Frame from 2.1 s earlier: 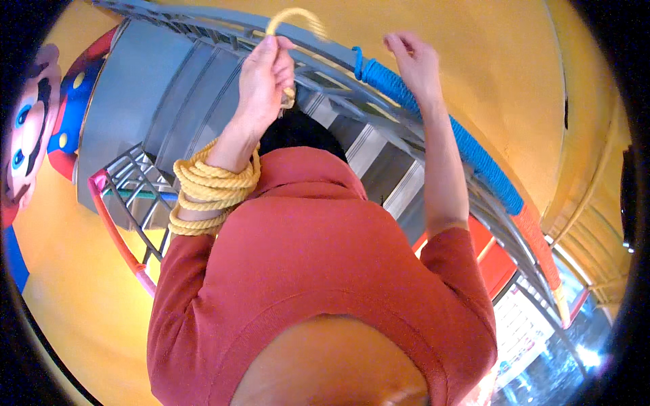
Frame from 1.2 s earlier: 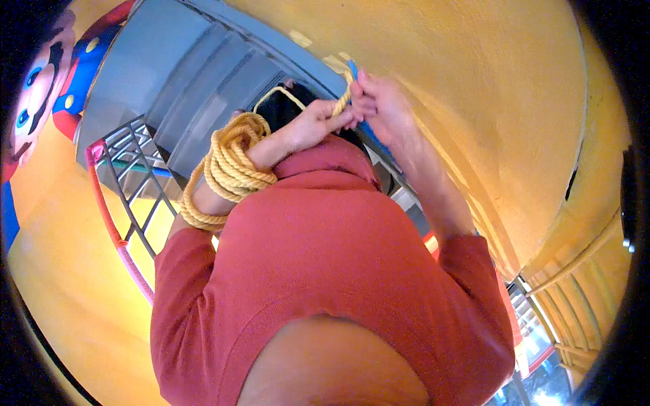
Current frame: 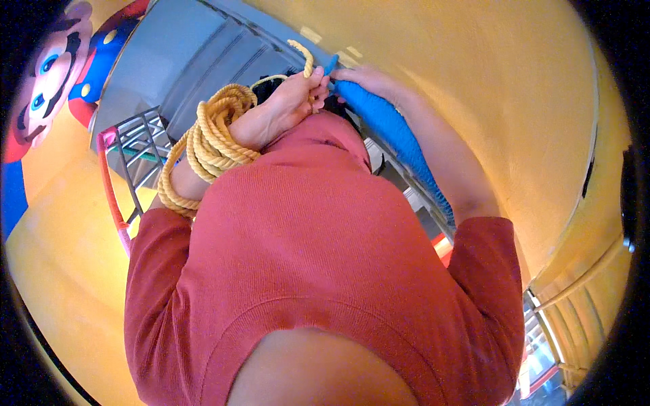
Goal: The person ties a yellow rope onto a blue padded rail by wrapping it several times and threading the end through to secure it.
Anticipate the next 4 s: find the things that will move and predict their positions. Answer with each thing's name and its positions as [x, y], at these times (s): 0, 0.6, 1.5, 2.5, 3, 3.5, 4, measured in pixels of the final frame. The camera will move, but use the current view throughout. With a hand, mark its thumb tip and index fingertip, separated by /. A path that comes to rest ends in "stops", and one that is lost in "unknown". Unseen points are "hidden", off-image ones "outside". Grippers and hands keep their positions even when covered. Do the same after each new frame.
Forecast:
yellow rope: [215, 142] [227, 129] [202, 118] [215, 92] [254, 79] [241, 97] [242, 98]
left hand: [323, 69]/[326, 79] [334, 62]/[334, 72] [308, 59]/[311, 71] [355, 49]/[353, 66] [378, 49]/[375, 57] [358, 75]/[355, 68] [354, 78]/[348, 71]
right hand: [333, 72]/[333, 86] [345, 95]/[364, 86] [318, 99]/[320, 91] [364, 76]/[362, 69] [352, 69]/[358, 74] [360, 76]/[365, 83] [356, 74]/[359, 79]

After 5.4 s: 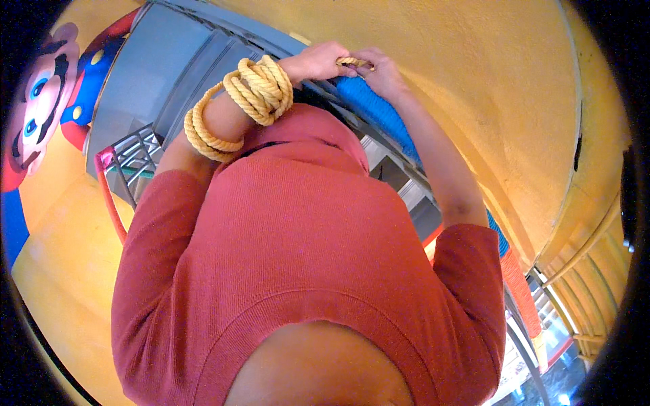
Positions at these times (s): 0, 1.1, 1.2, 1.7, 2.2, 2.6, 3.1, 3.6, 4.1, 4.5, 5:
yellow rope: [257, 93] [265, 99] [264, 99] [251, 119] [247, 132] [260, 139] [258, 132] [258, 133] [255, 127] [256, 126] [261, 137]
left hand: [355, 73]/[348, 67] [358, 72]/[352, 63] [356, 73]/[352, 62] [339, 65]/[337, 62] [344, 92]/[342, 95] [349, 103]/[342, 103] [333, 96]/[335, 95] [337, 95]/[335, 94] [338, 93]/[334, 101] [339, 89]/[338, 98] [337, 91]/[340, 97]
right hand: [358, 68]/[354, 58] [355, 66]/[352, 72] [356, 64]/[350, 71] [356, 65]/[348, 76] [351, 72]/[352, 83] [353, 72]/[354, 83] [351, 71]/[352, 83] [347, 84]/[353, 91] [343, 95]/[354, 92] [343, 100]/[361, 90] [337, 95]/[355, 91]

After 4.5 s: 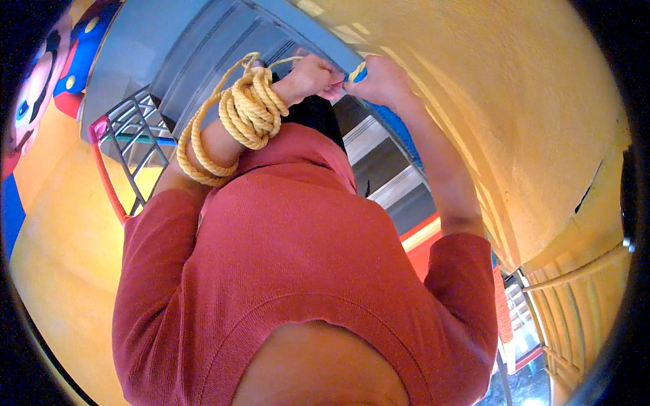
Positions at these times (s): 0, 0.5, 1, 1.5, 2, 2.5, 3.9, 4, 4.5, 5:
yellow rope: [250, 110] [254, 123] [246, 127] [243, 123] [248, 131] [245, 126] [246, 124] [247, 118] [251, 115] [252, 98]
left hand: [344, 73]/[343, 82] [342, 76]/[345, 82] [338, 76]/[343, 82] [341, 83]/[336, 97] [344, 90]/[335, 104] [338, 81]/[329, 95] [336, 87]/[324, 87] [335, 83]/[325, 82] [332, 88]/[325, 85] [338, 81]/[327, 81]
right hand: [348, 88]/[369, 76] [342, 82]/[363, 76] [351, 53]/[341, 58] [368, 35]/[368, 49] [370, 34]/[365, 47] [360, 30]/[354, 47] [371, 26]/[367, 34] [376, 24]/[369, 32] [354, 31]/[352, 37] [346, 51]/[341, 61]

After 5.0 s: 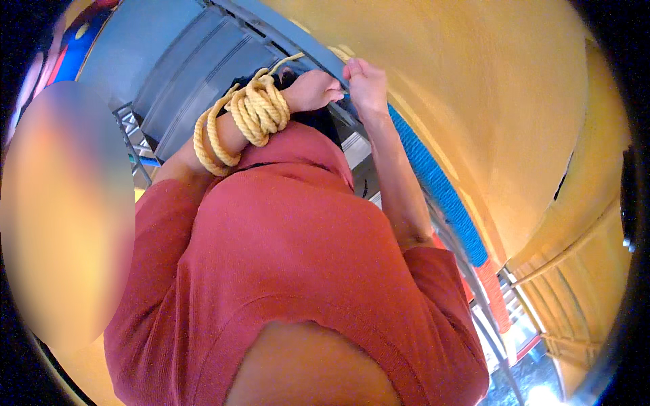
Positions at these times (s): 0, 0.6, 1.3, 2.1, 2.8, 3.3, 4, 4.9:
yellow rope: [256, 111] [243, 99] [235, 61] [234, 72] [232, 69] [232, 62] [236, 72] [241, 75]
left hand: [339, 96]/[329, 96] [327, 102]/[323, 109] [329, 73]/[324, 81] [349, 60]/[345, 66] [348, 64]/[338, 71] [345, 68]/[330, 71] [343, 75]/[328, 77] [346, 74]/[331, 79]
right hand: [350, 67]/[345, 76] [330, 89]/[336, 92] [292, 86]/[297, 78] [302, 81]/[306, 79] [343, 64]/[345, 62] [331, 69]/[327, 67] [344, 74]/[374, 111] [345, 70]/[353, 65]

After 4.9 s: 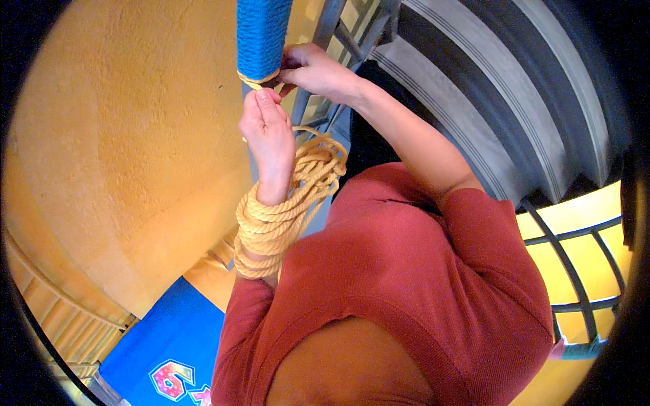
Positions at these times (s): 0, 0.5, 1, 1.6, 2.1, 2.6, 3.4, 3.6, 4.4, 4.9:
yellow rope: [281, 211] [286, 213] [287, 209] [285, 202] [299, 217] [303, 238] [303, 143] [301, 127] [321, 121] [319, 136]
left hand: [263, 90]/[279, 101] [254, 92]/[271, 98] [269, 98]/[283, 108] [292, 91]/[309, 99] [323, 114]/[334, 111] [330, 141]/[331, 138] [319, 87]/[329, 91] [313, 81]/[323, 84] [315, 77]/[326, 80] [360, 121]/[348, 108]
right hand: [277, 77]/[269, 71] [280, 70]/[276, 70] [288, 79]/[288, 79] [307, 71]/[313, 66] [287, 72]/[285, 89] [293, 72]/[294, 87] [303, 174]/[283, 107] [316, 182]/[276, 111] [333, 122]/[312, 103] [331, 112]/[323, 100]

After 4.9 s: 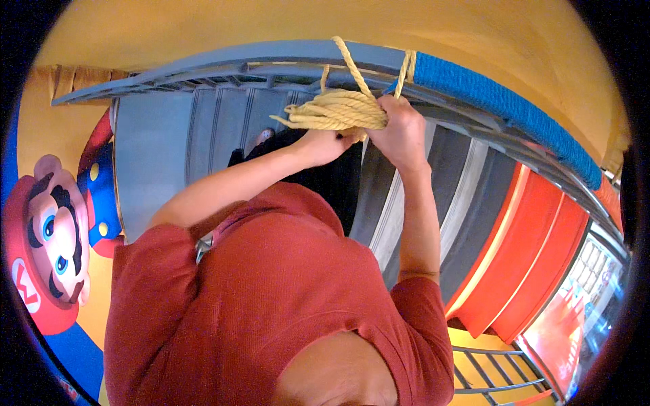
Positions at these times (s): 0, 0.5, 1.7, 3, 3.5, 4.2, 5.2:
yellow rope: [337, 111] [348, 110] [359, 88] [187, 249] [352, 105] [360, 99] [352, 89]
left hand: [356, 136]/[362, 122] [318, 28]/[322, 27] [348, 71]/[344, 72] [189, 232]/[190, 225] [327, 123]/[335, 114] [350, 108]/[367, 92] [362, 85]/[360, 95]
right hand: [371, 117]/[380, 107] [371, 115]/[383, 104] [378, 88]/[386, 79] [406, 102]/[399, 96] [358, 127]/[395, 77] [373, 119]/[384, 109] [376, 102]/[381, 94]

